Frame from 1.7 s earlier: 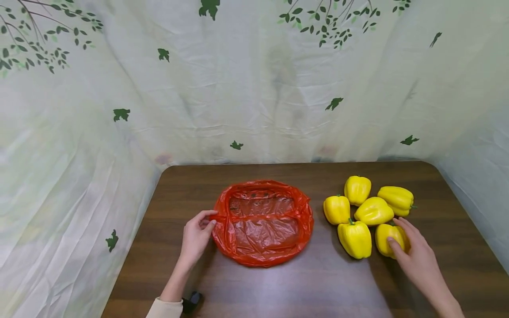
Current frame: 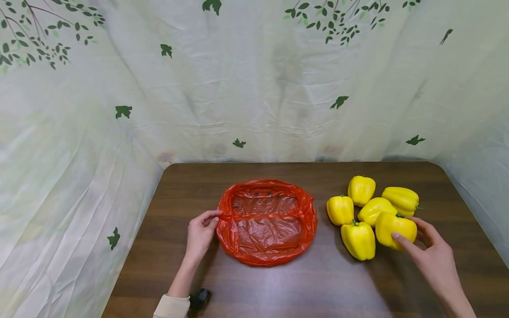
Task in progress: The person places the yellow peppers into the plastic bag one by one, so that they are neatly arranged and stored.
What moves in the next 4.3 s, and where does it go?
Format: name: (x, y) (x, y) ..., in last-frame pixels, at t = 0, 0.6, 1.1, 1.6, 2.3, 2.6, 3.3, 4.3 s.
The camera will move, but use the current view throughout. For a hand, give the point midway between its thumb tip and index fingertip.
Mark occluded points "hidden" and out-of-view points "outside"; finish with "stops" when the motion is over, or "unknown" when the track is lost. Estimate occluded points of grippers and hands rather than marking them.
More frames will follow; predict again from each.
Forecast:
yellow bell pepper: (395, 231) (380, 218) (366, 215) (350, 211) (328, 203) (321, 203) (303, 201) (277, 199)
right hand: (394, 225) (378, 213) (362, 211) (347, 208) (324, 200) (316, 199) (298, 196) (271, 194)

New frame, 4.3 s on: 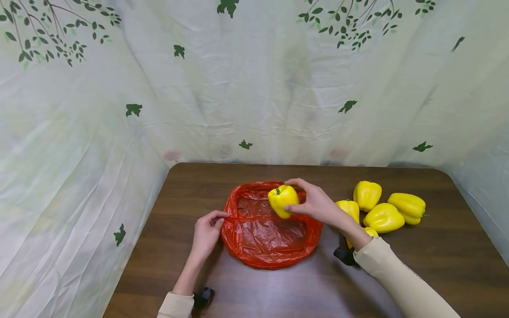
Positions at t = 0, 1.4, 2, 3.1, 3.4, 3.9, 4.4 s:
yellow bell pepper: (283, 201) (256, 196) (252, 199) stops
right hand: (277, 196) (248, 193) (243, 194) (240, 193) (242, 193) (253, 193) (268, 204)

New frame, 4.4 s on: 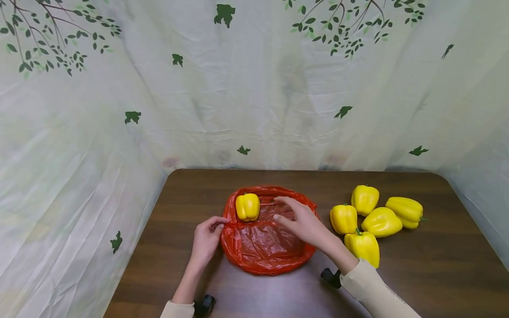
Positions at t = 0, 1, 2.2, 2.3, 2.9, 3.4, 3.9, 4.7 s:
yellow bell pepper: (363, 249) (363, 249) (363, 249) (363, 249) (362, 252) (362, 255) (354, 251) (323, 235)
right hand: (266, 209) (307, 228) (353, 237) (353, 238) (358, 240) (356, 243) (353, 240) (323, 229)

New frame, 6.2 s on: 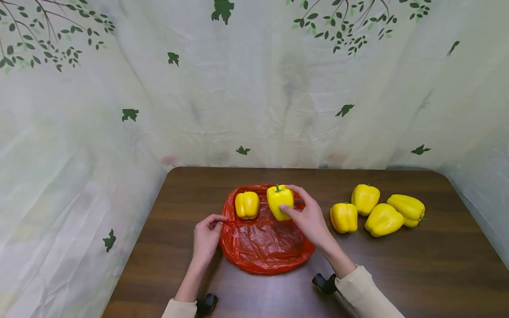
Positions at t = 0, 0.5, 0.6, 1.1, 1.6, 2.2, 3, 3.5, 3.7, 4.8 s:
right hand: (275, 196) (265, 195) (265, 195) (263, 195) (263, 196) (267, 195) (296, 200) (319, 204) (324, 205) (335, 210)

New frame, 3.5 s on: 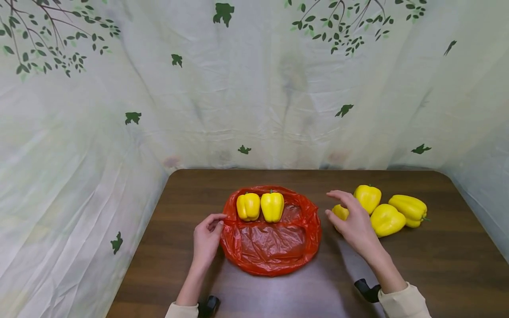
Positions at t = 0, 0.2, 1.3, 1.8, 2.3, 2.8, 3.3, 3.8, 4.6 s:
yellow bell pepper: (344, 216) (344, 216) (344, 219) (342, 220) (342, 223) (334, 211) (315, 200) (300, 201) (294, 208)
right hand: (320, 204) (325, 205) (336, 210) (337, 210) (336, 215) (330, 206) (310, 195) (294, 196) (289, 203)

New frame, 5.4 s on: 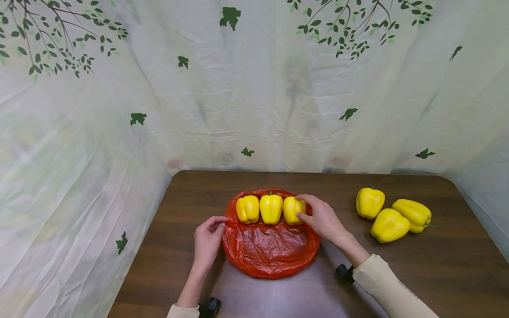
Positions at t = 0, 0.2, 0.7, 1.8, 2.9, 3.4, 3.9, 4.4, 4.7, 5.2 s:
yellow bell pepper: (391, 225) (391, 225) (391, 225) (391, 225) (391, 225) (388, 224) (382, 228) (380, 227) (370, 228) (353, 223)
right hand: (288, 206) (291, 205) (305, 212) (357, 228) (395, 223) (390, 222) (383, 226) (379, 226) (368, 225) (351, 220)

